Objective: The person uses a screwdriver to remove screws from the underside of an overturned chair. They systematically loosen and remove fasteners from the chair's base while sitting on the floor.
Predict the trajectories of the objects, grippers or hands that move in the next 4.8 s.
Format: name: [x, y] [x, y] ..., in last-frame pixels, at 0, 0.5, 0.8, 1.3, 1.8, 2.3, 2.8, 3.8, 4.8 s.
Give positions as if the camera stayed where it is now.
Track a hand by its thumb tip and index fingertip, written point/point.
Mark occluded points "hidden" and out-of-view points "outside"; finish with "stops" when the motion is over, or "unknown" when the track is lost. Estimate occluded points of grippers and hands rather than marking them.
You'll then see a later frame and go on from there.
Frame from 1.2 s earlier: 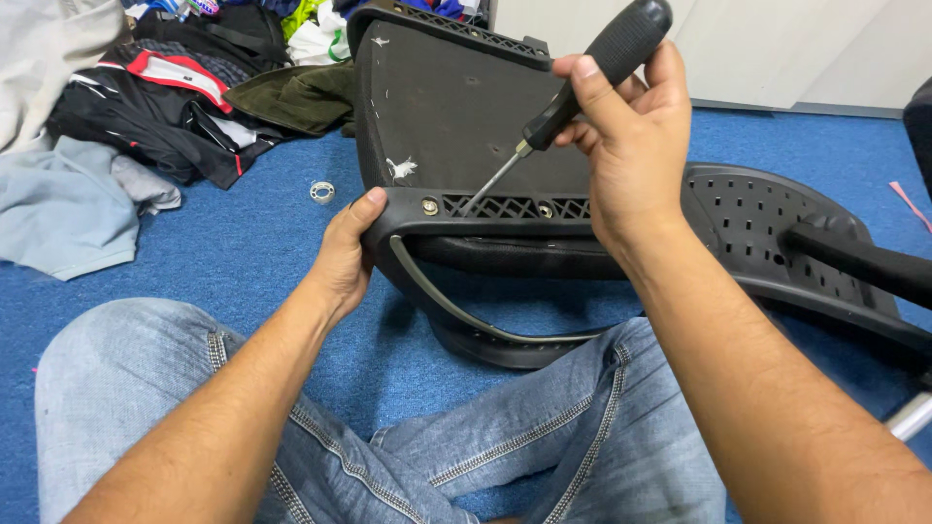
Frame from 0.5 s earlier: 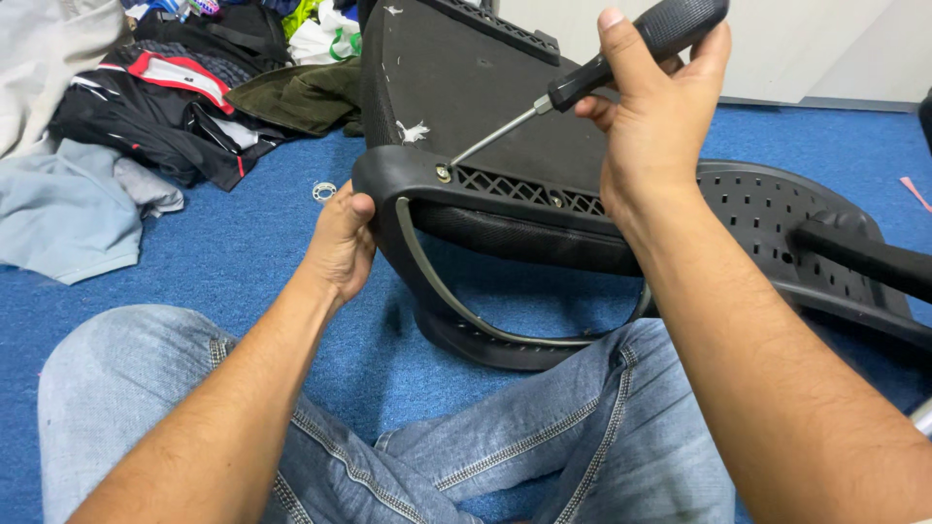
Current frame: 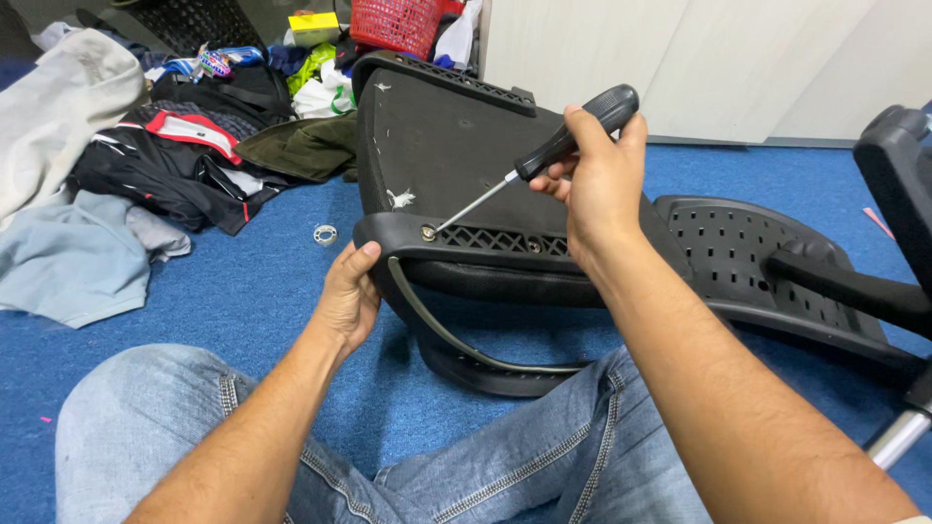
black-handled screwdriver: [545, 154] [533, 145] [531, 145] [526, 146] [525, 148] [527, 149] [525, 146] [510, 149] [494, 138]
right hand: [572, 110]/[590, 114] [556, 94]/[581, 105] [552, 97]/[579, 102] [552, 100]/[571, 101] [544, 105]/[588, 59] [549, 105]/[590, 61] [543, 103]/[585, 58] [511, 111]/[560, 67] [491, 80]/[528, 51]

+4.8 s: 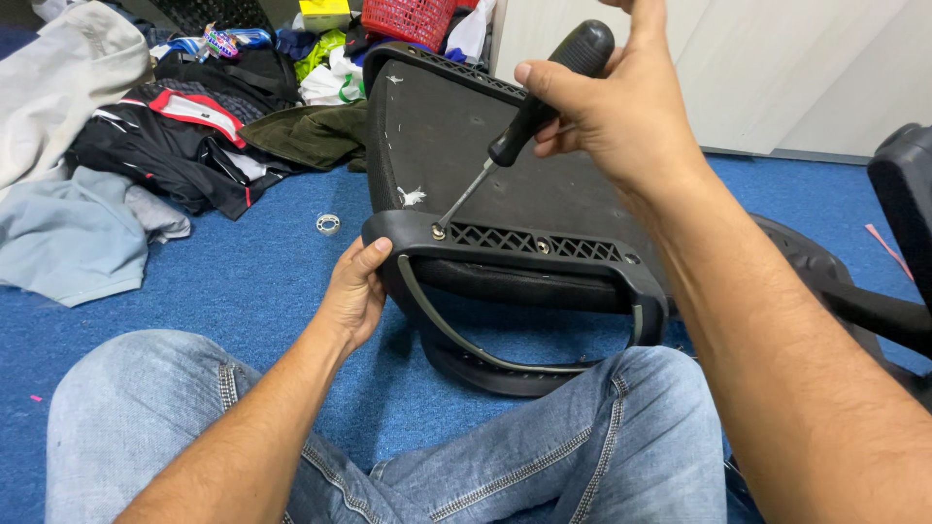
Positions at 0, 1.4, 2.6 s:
right hand: [524, 65]/[564, 35] [548, 73]/[569, 37] [562, 54]/[574, 31]

